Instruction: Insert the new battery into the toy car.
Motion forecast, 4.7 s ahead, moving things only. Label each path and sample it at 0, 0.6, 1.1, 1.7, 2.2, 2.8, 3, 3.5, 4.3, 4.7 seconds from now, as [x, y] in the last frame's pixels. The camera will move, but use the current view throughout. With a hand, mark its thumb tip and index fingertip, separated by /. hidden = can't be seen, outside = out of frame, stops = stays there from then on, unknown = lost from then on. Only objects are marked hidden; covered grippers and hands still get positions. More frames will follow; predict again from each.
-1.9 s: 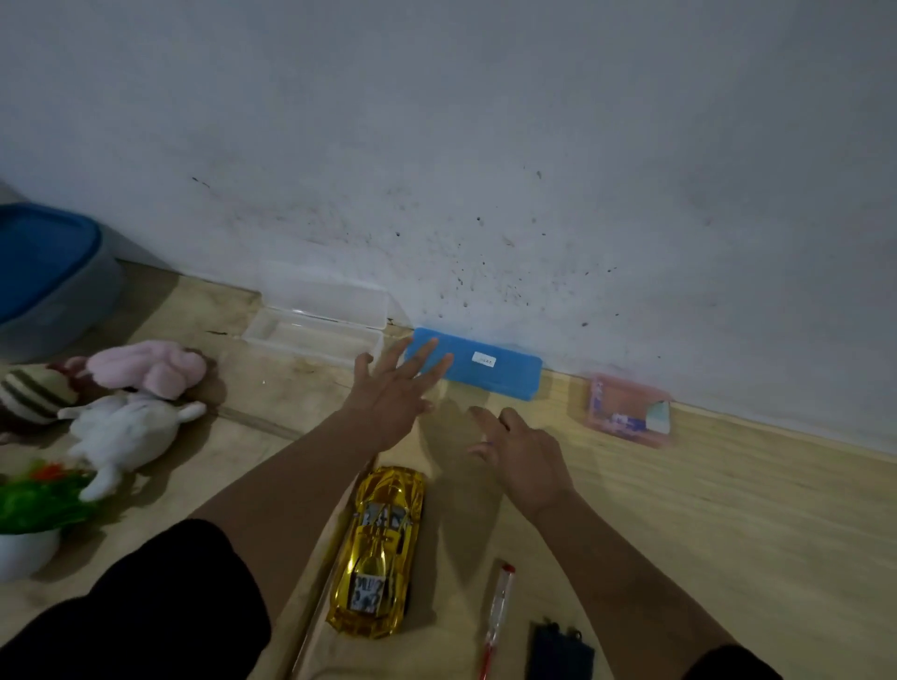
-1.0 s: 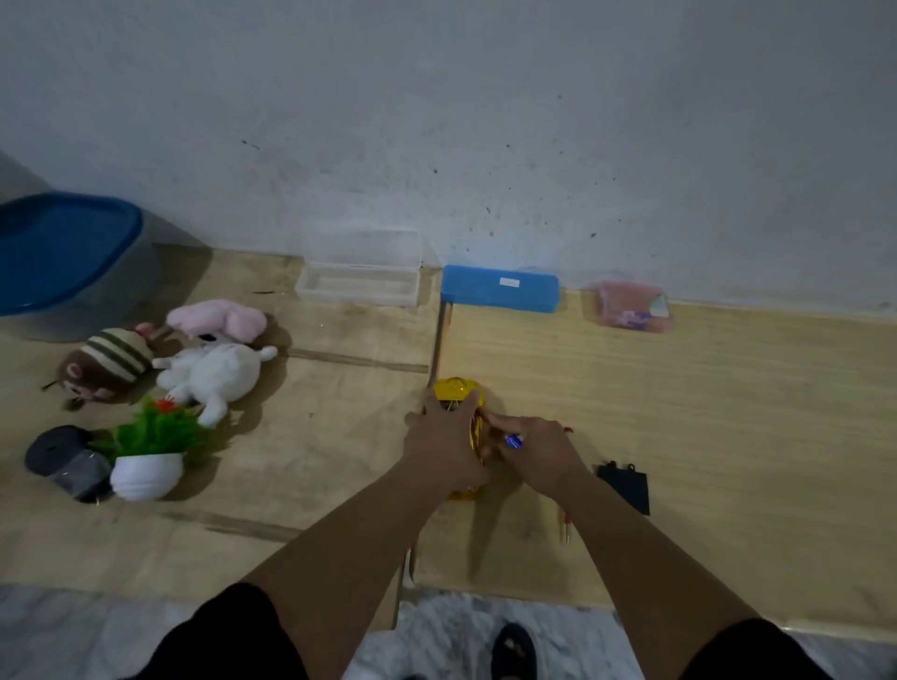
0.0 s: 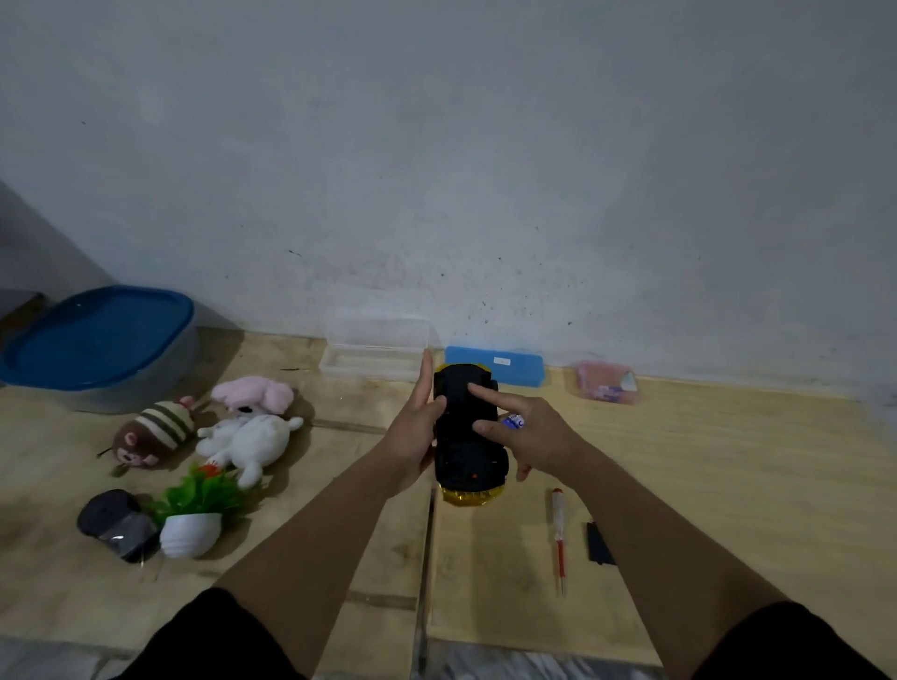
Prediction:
gold toy car: [468, 433] [478, 467] [489, 451] [486, 445] [480, 440] [475, 433] [468, 422] [470, 422] [459, 413] [459, 405]
blue and white battery: hidden [511, 440] [486, 427] [485, 429] [477, 415] [469, 416] [457, 418] [458, 416] [449, 407] [447, 403]
left hand: [446, 393]/[434, 353] [434, 432]/[461, 407] [440, 419]/[465, 394] [436, 418]/[462, 388] [428, 414]/[453, 384] [433, 409]/[454, 377] [424, 401]/[440, 370] [432, 399]/[435, 370] [426, 394]/[423, 365] [426, 389]/[421, 359]
right hand: [474, 420]/[468, 381] [490, 392]/[501, 402] [476, 391]/[478, 384] [484, 413]/[483, 394] [474, 414]/[476, 392] [458, 401]/[470, 387] [456, 399]/[456, 384] [479, 377]/[460, 352] [458, 409]/[459, 384] [464, 399]/[468, 391]

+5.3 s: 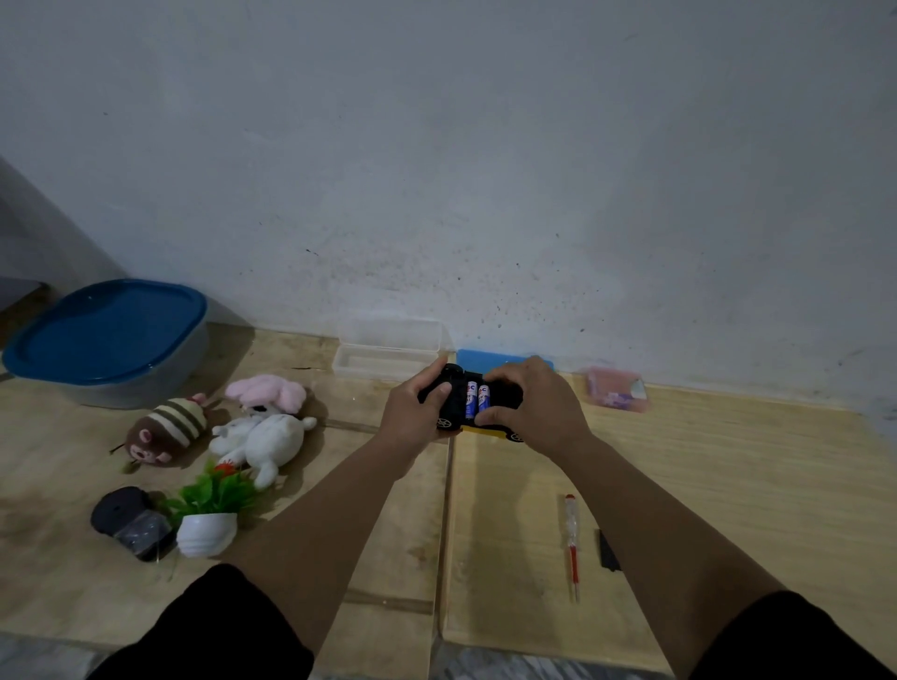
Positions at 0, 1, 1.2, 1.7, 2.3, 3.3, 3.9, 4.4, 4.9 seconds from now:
gold toy car: [479, 402] [484, 416] [480, 404] [492, 422] [481, 413] [496, 409] [503, 419] stops
blue and white battery: [471, 400] [477, 411] [470, 403] [481, 420] [471, 415] [489, 402] [490, 412] stops
blue and white battery: [484, 398] [493, 398] [483, 413] [482, 414] [481, 415] [504, 405] [503, 415] stops
blue and white battery: hidden hidden hidden [482, 387] hidden hidden hidden [496, 398] [499, 393]
left hand: [446, 384]/[444, 355] [452, 394]/[454, 364] [444, 388]/[443, 359] [456, 395]/[460, 365] [447, 391]/[449, 364] [461, 388]/[463, 360] [464, 395]/[467, 367] [458, 394]/[460, 365] [456, 391]/[460, 362]
right hand: [472, 413]/[482, 376] [490, 406]/[489, 392] [478, 419]/[474, 396] [492, 407]/[500, 358] [490, 401]/[460, 380] [475, 422]/[497, 394] [502, 379]/[507, 354] [508, 389]/[496, 392] [503, 391]/[499, 377]

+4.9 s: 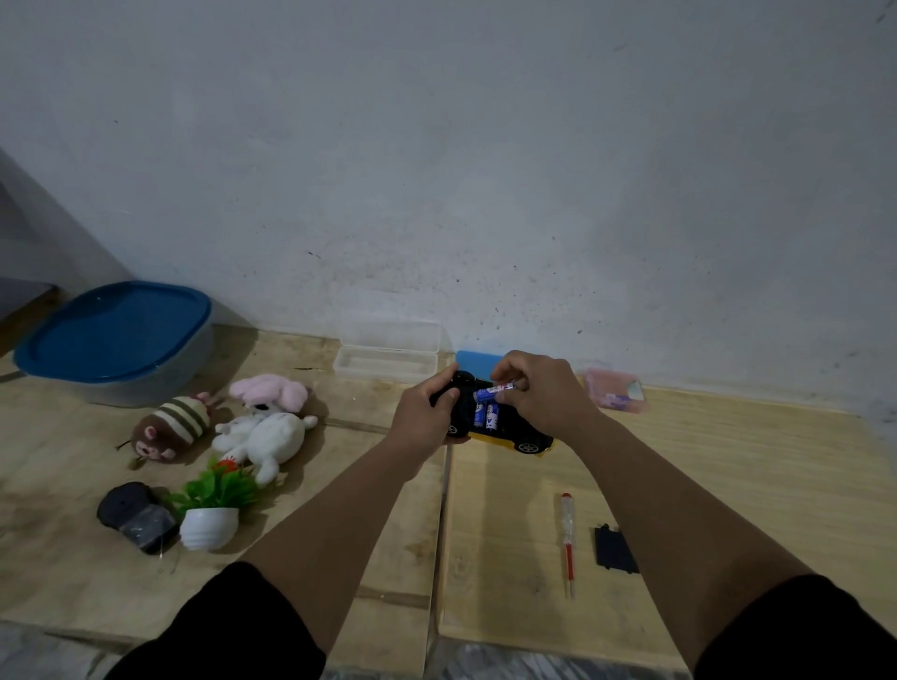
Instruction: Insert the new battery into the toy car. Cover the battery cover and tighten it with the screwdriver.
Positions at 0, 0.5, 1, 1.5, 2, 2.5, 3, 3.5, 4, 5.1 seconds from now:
gold toy car: [493, 415] [491, 410] [495, 417] [517, 421] [558, 442] [552, 473] [556, 479] [542, 444] [493, 424] [515, 408]
blue and white battery: [479, 412] [478, 405] [479, 408] [515, 403] [558, 427] [551, 459] [555, 463] hidden hidden hidden
blue and white battery: [492, 414] [491, 407] [490, 416] [515, 414] [556, 436] [552, 469] [556, 475] hidden hidden hidden
blue and white battery: [495, 391] [503, 410] [503, 423] [517, 426] [555, 447] [552, 480] [556, 485] [541, 451] hidden hidden
black battery cover: [615, 550] [615, 550] [615, 550] [615, 550] [615, 550] [618, 547] [622, 535] [550, 428] [494, 421] [515, 410]
left hand: [453, 390]/[456, 361] [450, 387]/[453, 361] [454, 379]/[471, 356] [513, 412]/[503, 356] [566, 460]/[549, 393] [564, 492]/[538, 431] [567, 502]/[536, 435] [547, 475]/[526, 399] [490, 455]/[488, 381] [510, 399]/[518, 359]
right hand: [498, 389]/[494, 376] [496, 386]/[504, 378] [503, 398]/[508, 390] [521, 415]/[522, 364] [570, 442]/[572, 393] [614, 563]/[604, 482] [626, 527]/[611, 469] [555, 417]/[545, 360] [494, 406]/[492, 347] [512, 380]/[516, 377]

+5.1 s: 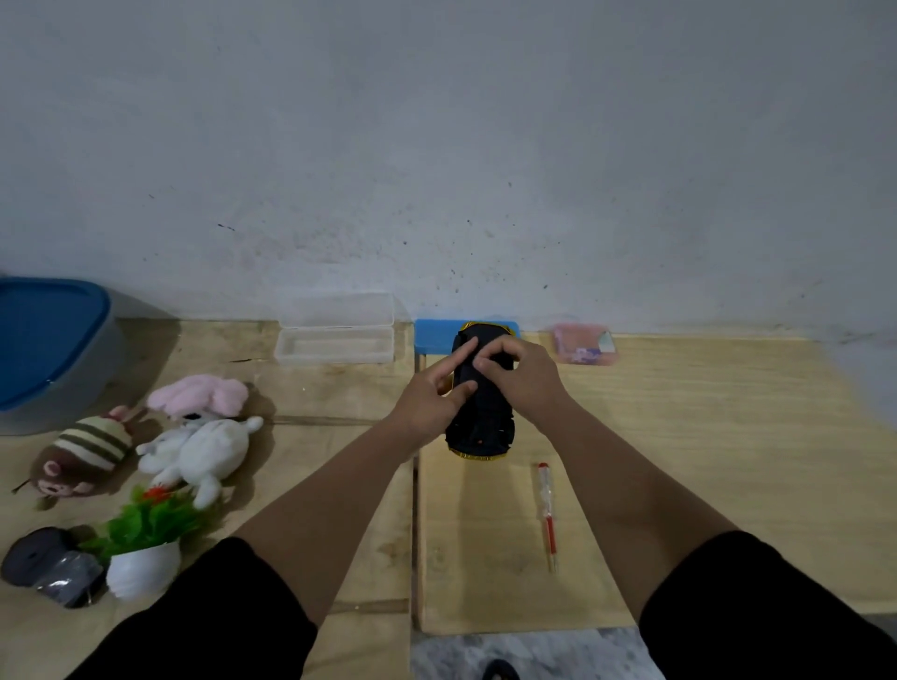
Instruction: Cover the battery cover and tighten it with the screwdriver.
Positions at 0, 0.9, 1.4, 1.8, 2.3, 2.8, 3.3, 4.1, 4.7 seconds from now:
gold toy car: [482, 390] [482, 431] [479, 440] [478, 433] [468, 427] [467, 420] [460, 420] [461, 419] [451, 415]
black battery cover: [482, 393] [490, 428] [486, 437] [484, 429] [473, 423] [469, 416] [462, 416] [462, 413] [452, 408]
red and clear screwdriver: [548, 515] [548, 515] [559, 375] [535, 360] [524, 354] [512, 341] [492, 346] [483, 342] [476, 337]
left hand: [476, 380]/[480, 335] [490, 433]/[468, 379] [487, 440]/[464, 385] [486, 432]/[467, 372] [476, 428]/[459, 367] [473, 418]/[452, 362] [466, 416]/[443, 362] [471, 414]/[446, 359] [457, 411]/[433, 353]
right hand: [475, 358]/[479, 355] [531, 470]/[551, 416] [566, 349]/[576, 323] [551, 330]/[561, 303] [542, 324]/[553, 295] [526, 315]/[520, 276] [477, 321]/[475, 290] [478, 312]/[467, 292] [463, 302]/[460, 287]

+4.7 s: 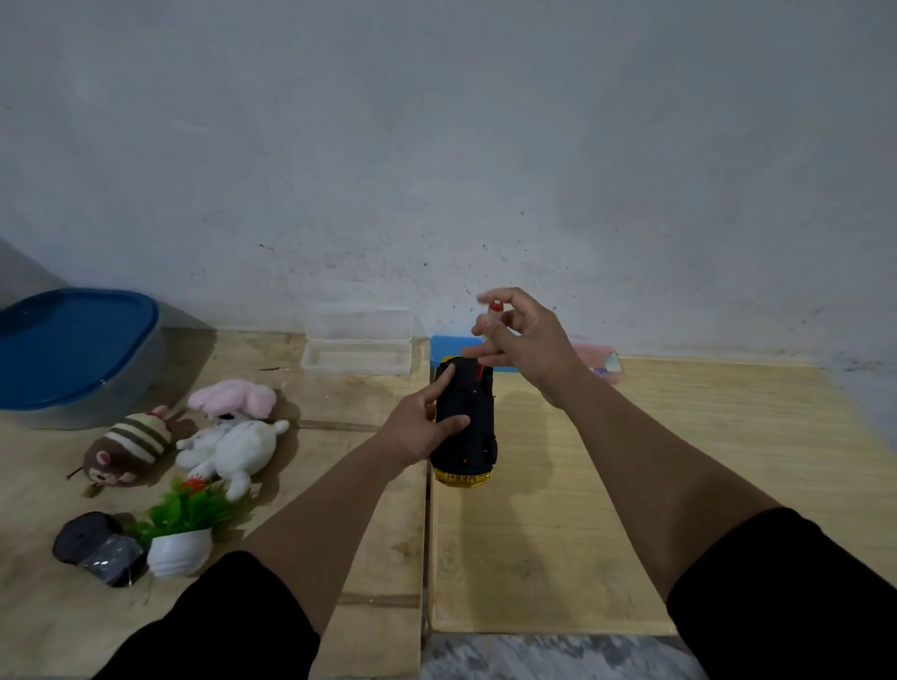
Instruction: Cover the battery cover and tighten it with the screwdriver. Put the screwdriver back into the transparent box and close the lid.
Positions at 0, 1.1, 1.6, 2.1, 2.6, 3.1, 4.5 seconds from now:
gold toy car: [464, 421] [461, 419] [456, 392] [484, 378] [489, 386] [479, 409] [494, 520]
black battery cover: [465, 412] [463, 412] [457, 389] [482, 374] [497, 391] hidden hidden
red and clear screwdriver: [489, 345] [482, 344] [514, 396] [545, 446] [557, 431] [559, 431] [480, 398]
left hand: [470, 416]/[449, 364] [469, 416]/[452, 363] [461, 390]/[447, 336] [486, 387]/[447, 314] [484, 403]/[461, 348] [488, 405]/[467, 370] [443, 444]/[370, 392]
right hand: [478, 315]/[475, 302] [476, 321]/[472, 315] [472, 378]/[466, 345] [492, 375]/[498, 331] [486, 337]/[525, 297] [494, 369]/[500, 339] [466, 404]/[465, 371]

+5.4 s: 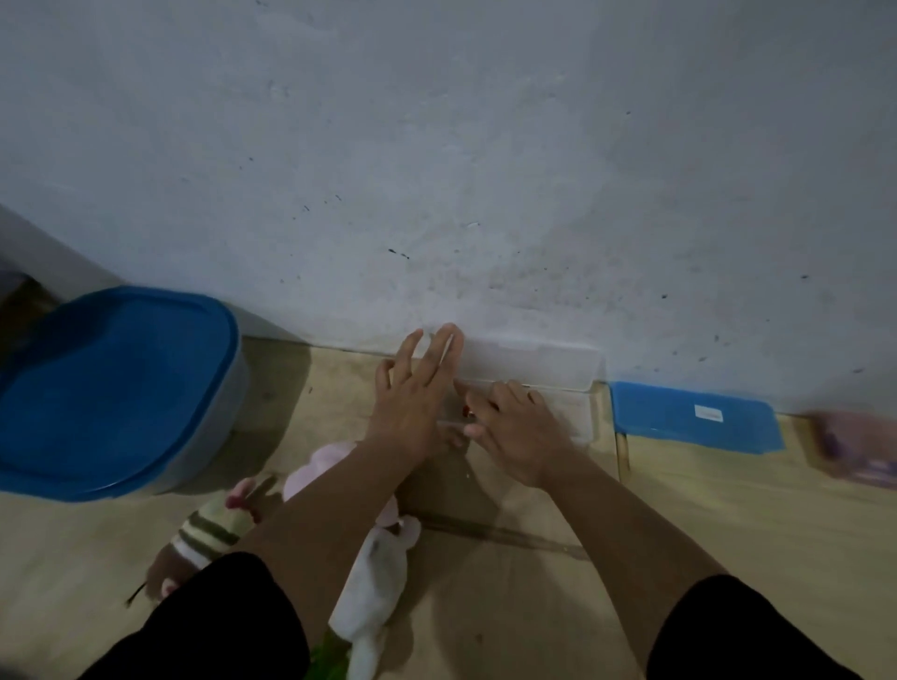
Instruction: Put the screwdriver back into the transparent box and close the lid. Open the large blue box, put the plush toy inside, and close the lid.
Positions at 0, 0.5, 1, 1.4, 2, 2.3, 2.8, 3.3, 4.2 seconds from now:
red and clear screwdriver: [472, 412] [504, 426] hidden hidden hidden hidden hidden hidden hidden
large blue-lidded box: [109, 394] [109, 394] [109, 394] [109, 394] [109, 394] [109, 394] [109, 394] [115, 389] outside
left hand: [466, 430]/[454, 330] [460, 433]/[454, 338] [478, 435]/[480, 369] [477, 426]/[481, 364] [165, 513]/[120, 397] [41, 537]/outside [77, 478]/[76, 391] [80, 475]/[69, 386] outside
right hand: [464, 421]/[460, 379] [507, 390]/[525, 348] [507, 421]/[521, 381] [518, 409]/[523, 383] [256, 454]/[259, 381] [69, 518]/[82, 429] [69, 507]/[125, 471] [97, 486]/[125, 451] outside

